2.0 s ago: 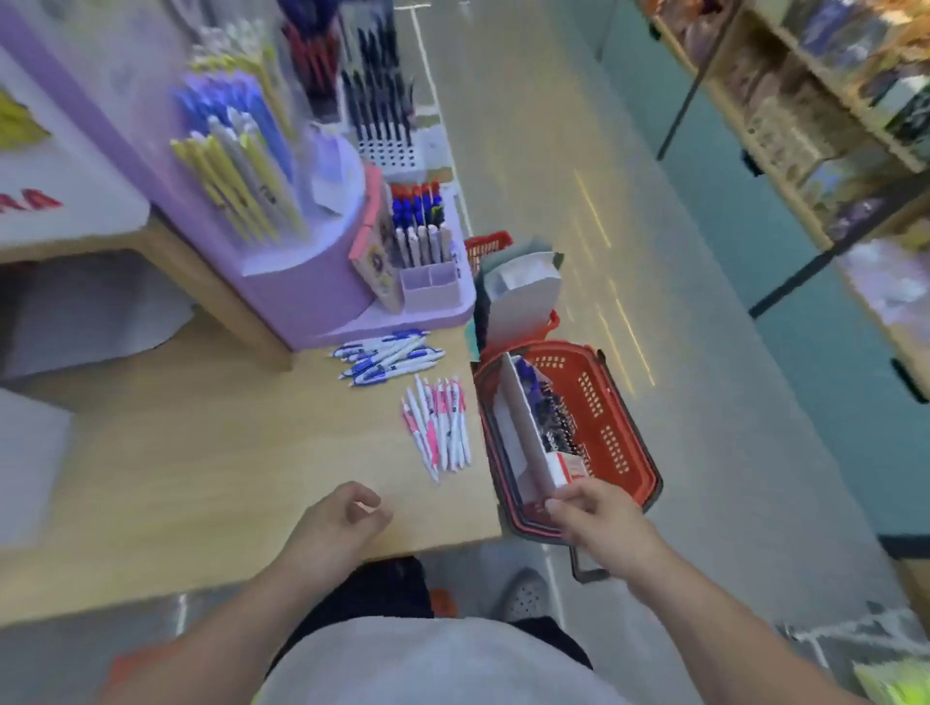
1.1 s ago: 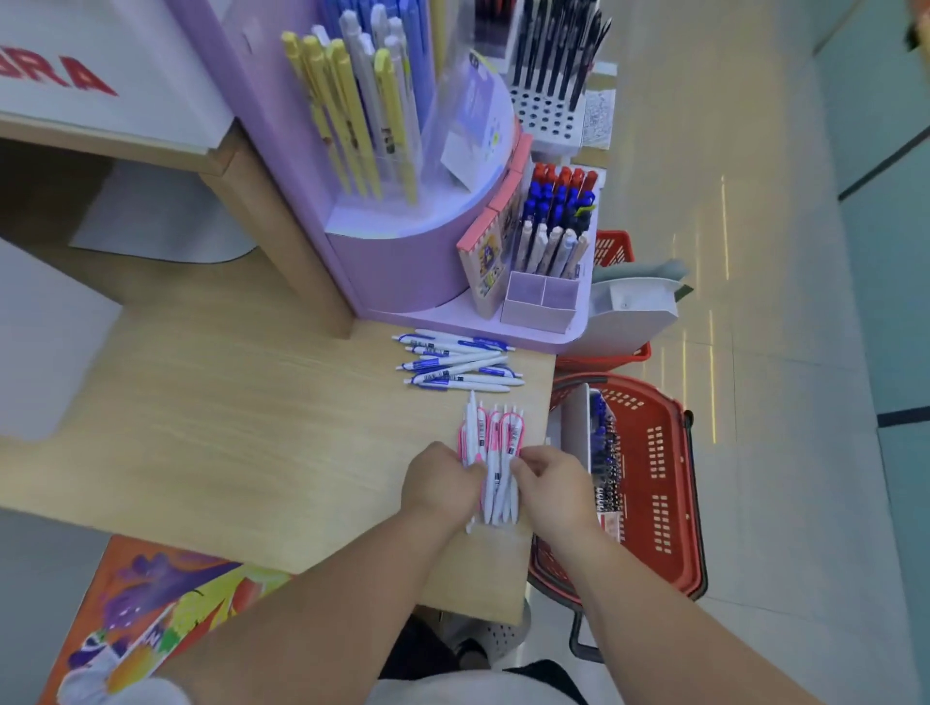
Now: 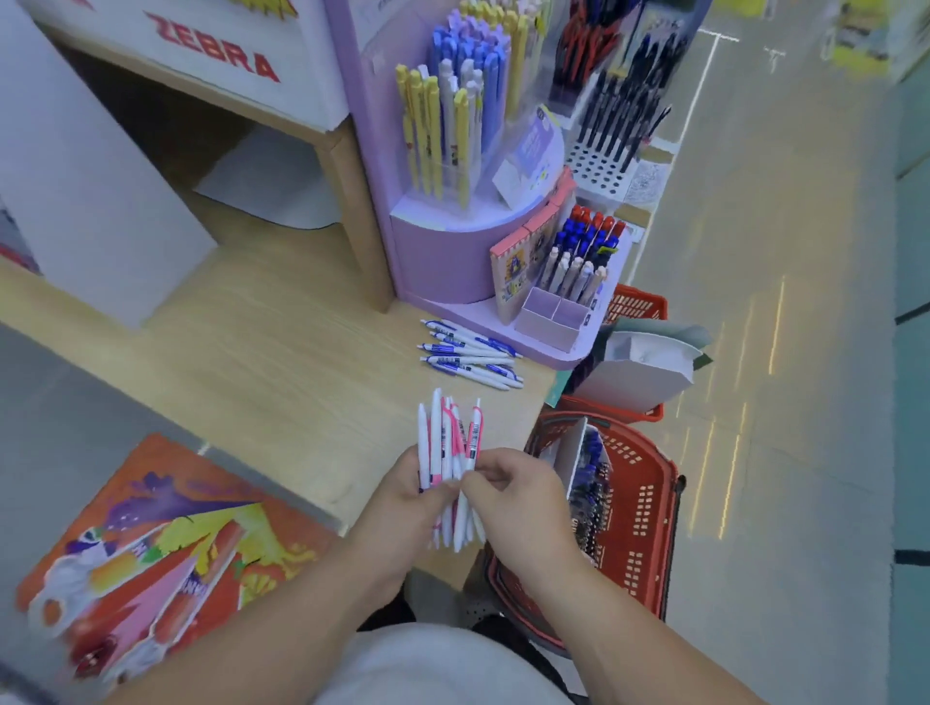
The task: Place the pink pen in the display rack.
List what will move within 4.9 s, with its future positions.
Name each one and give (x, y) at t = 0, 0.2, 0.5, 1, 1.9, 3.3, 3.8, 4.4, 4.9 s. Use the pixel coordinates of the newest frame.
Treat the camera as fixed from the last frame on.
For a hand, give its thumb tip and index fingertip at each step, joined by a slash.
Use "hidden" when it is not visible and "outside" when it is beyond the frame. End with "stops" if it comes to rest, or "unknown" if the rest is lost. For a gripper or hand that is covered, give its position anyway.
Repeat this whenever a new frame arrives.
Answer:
bunch of pink and white pens: (450, 468) (396, 510) (228, 555) outside outside outside outside outside outside
left hand: (455, 480)/(468, 459) (416, 517)/(424, 492) (267, 545)/(268, 511) outside outside outside outside outside outside
right hand: (468, 478)/(454, 468) (425, 515)/(414, 521) (259, 546)/(254, 564) outside outside outside outside outside outside

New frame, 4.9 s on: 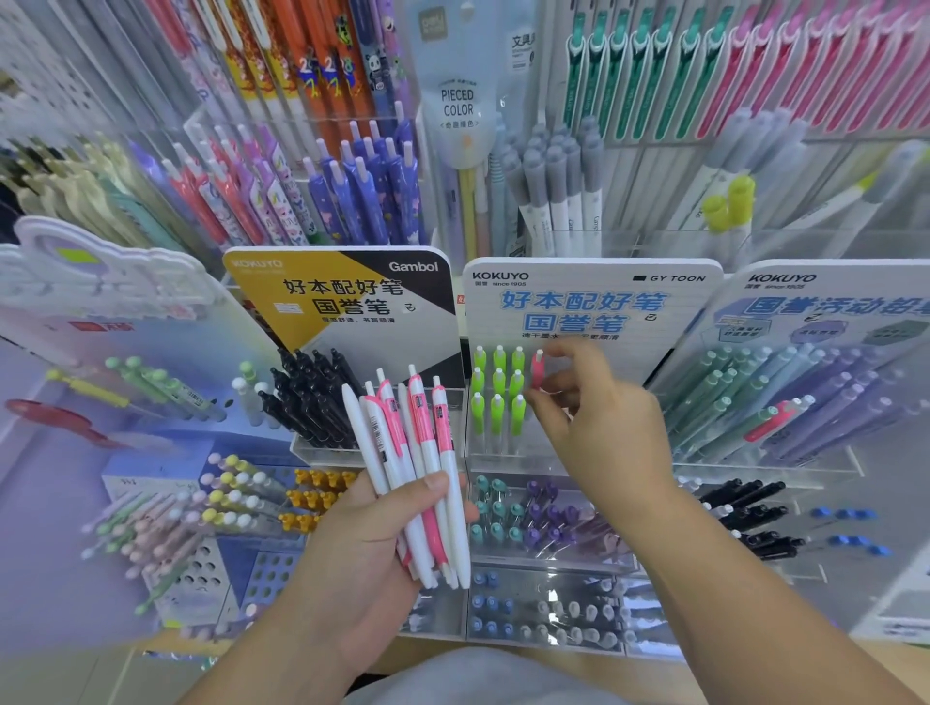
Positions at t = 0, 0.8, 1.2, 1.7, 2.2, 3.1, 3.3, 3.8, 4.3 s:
bunch of pink and white pens: (413, 474) (451, 487) (427, 482) (424, 476) (428, 481) (471, 487) (453, 485) (440, 484) (438, 486)
pink and white pen: hidden (549, 465) (585, 364) (559, 375) (555, 373) (563, 377) stops
pink and white pen: hidden hidden hidden hidden hidden (566, 457) (646, 356) (599, 353) (575, 371)
left hand: (449, 489)/(454, 453) (503, 509)/(497, 485) (474, 496)/(470, 466) (468, 490)/(468, 466) (483, 494)/(475, 474) (516, 491)/(517, 464) (494, 484)/(497, 457) (481, 484)/(484, 457) (478, 488)/(482, 462)
right hand: (530, 391)/(551, 352) (559, 415)/(557, 416) (588, 368)/(583, 351) (563, 381)/(557, 364) (556, 380)/(560, 351) (585, 404)/(587, 412) (657, 343)/(663, 330) (596, 365)/(591, 347) (575, 381)/(570, 362)

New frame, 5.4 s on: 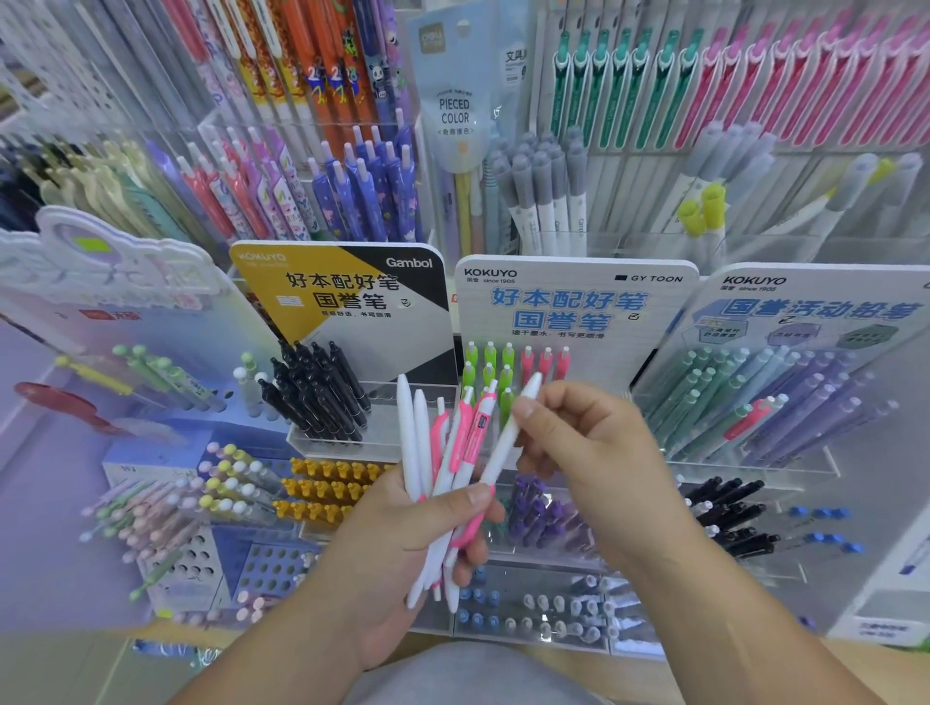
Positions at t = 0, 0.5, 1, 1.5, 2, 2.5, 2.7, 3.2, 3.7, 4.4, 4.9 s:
bunch of pink and white pens: (440, 487) (430, 478) (405, 471) (416, 465) (400, 472) (395, 482) (400, 485) (453, 490) (458, 495) (420, 484) (407, 477)
pink and white pen: (504, 446) (508, 419) (614, 356) (618, 403) (571, 387) (525, 383) stops
pink and white pen: hidden hidden hidden hidden hidden hidden hidden (494, 461) (521, 461) (565, 375) (543, 382)
left hand: (492, 497)/(496, 479) (510, 483)/(502, 467) (460, 470)/(459, 461) (468, 460)/(469, 453) (450, 462)/(456, 462) (448, 475)/(454, 474) (451, 480)/(457, 472) (516, 503)/(495, 487) (513, 490)/(499, 475) (466, 467)/(457, 468) (447, 451)/(444, 453)
right hand: (516, 407)/(516, 424) (496, 453)/(489, 456) (629, 395)/(600, 396) (629, 402)/(635, 396) (552, 396)/(568, 346) (521, 396)/(526, 366) (523, 394)/(528, 367) (511, 429)/(520, 406) (531, 426)/(543, 410) (566, 376)/(565, 348) (543, 393)/(545, 364)

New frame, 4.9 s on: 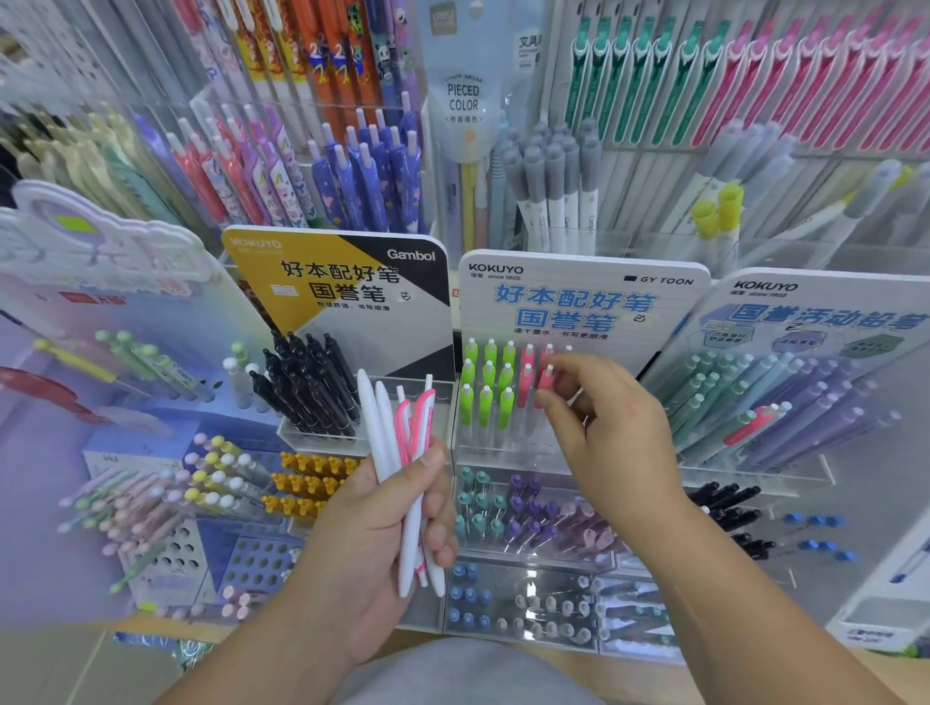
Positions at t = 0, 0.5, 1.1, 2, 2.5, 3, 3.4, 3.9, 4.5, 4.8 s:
bunch of pink and white pens: (404, 477) (426, 480) (435, 492) (417, 490) (421, 490) (432, 486) (437, 491) (425, 492) stops
pink and white pen: hidden hidden (580, 418) (589, 371) (564, 382) (574, 386) stops
pink and white pen: hidden hidden hidden hidden hidden (477, 509) (481, 513) (575, 381) (525, 404) (525, 402)
left hand: (446, 452)/(442, 453) (475, 472)/(472, 472) (456, 456)/(499, 464) (440, 458)/(484, 452) (450, 465)/(469, 446) (503, 504)/(498, 488) (515, 497)/(505, 491) (453, 480)/(480, 480) (453, 476)/(479, 478) (438, 468)/(485, 477)
right hand: (544, 393)/(546, 364) (540, 390)/(567, 348) (620, 367)/(631, 363) (583, 373)/(592, 354) (558, 391)/(566, 374) (505, 452)/(503, 439) (510, 459)/(511, 436) (589, 365)/(610, 339) (520, 413)/(526, 396) (521, 412)/(524, 387)

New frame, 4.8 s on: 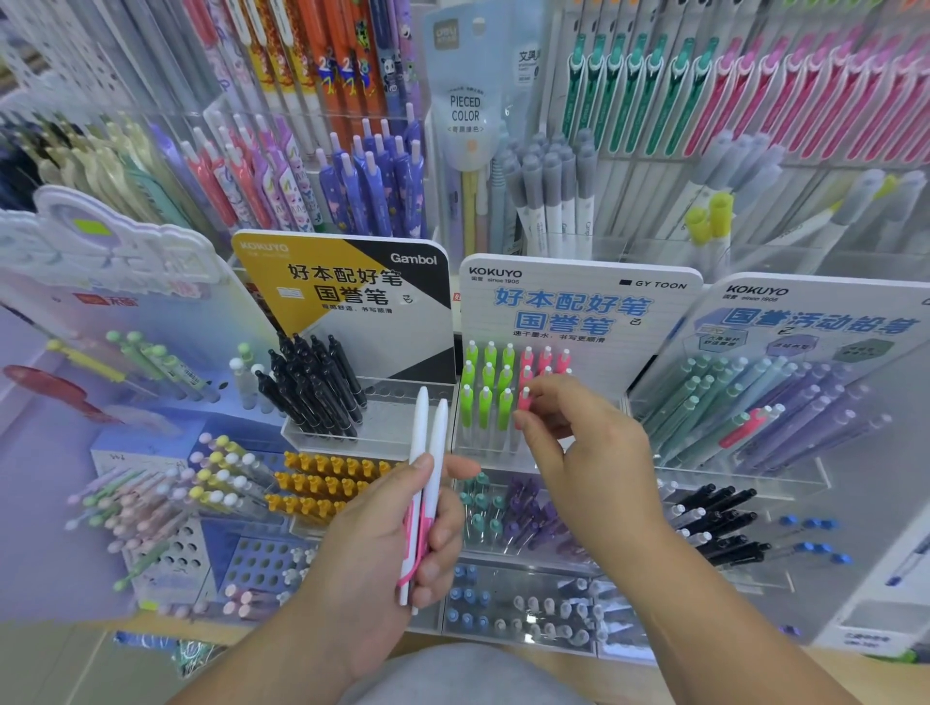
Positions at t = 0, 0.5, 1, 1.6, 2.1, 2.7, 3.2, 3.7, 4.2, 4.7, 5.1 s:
bunch of pink and white pens: (421, 491) (471, 504) hidden hidden hidden hidden hidden hidden hidden hidden hidden
pink and white pen: hidden (503, 482) (503, 459) (558, 470) (571, 391) (557, 387) (559, 387) (545, 410) (545, 404) (541, 403) (540, 410)
pink and white pen: hidden hidden (403, 442) (454, 465) (434, 484) (436, 480) (431, 488) (428, 490) (449, 479) (464, 478) (517, 434)
left hand: (437, 466)/(484, 476) (511, 485)/(534, 498) (463, 460)/(467, 456) (470, 436)/(508, 434) (439, 448)/(491, 458) (444, 451)/(494, 457) (445, 463)/(487, 463) (442, 460)/(489, 472) (453, 458)/(499, 467) (472, 454)/(508, 459) (537, 419)/(550, 406)
right hand: (519, 413)/(523, 389) (519, 436)/(520, 438) (584, 493)/(579, 476) (545, 474)/(555, 369) (550, 404)/(598, 324) (540, 412)/(568, 355) (543, 407)/(571, 354) (538, 423)/(547, 391) (542, 413)/(546, 373) (531, 411)/(543, 395) (580, 432)/(574, 445)

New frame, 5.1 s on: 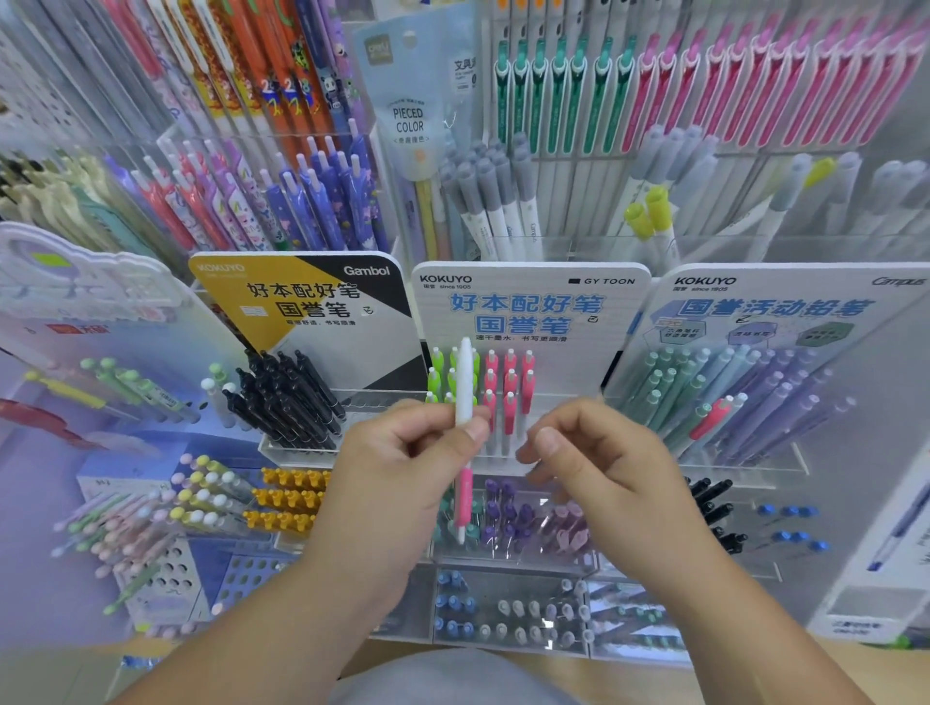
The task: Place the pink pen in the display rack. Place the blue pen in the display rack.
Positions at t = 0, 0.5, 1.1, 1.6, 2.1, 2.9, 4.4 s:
pink and white pen: (464, 439) (536, 395) (610, 371) (537, 402) (528, 411) (511, 446) hidden
left hand: (486, 423)/(502, 409) (525, 382)/(544, 373) (446, 390)/(445, 360) (437, 386)/(447, 362) (437, 390)/(448, 365) outside outside
right hand: (534, 433)/(532, 447) (599, 438)/(596, 407) (630, 351)/(627, 322) (545, 402)/(536, 367) (530, 418)/(522, 389) outside outside

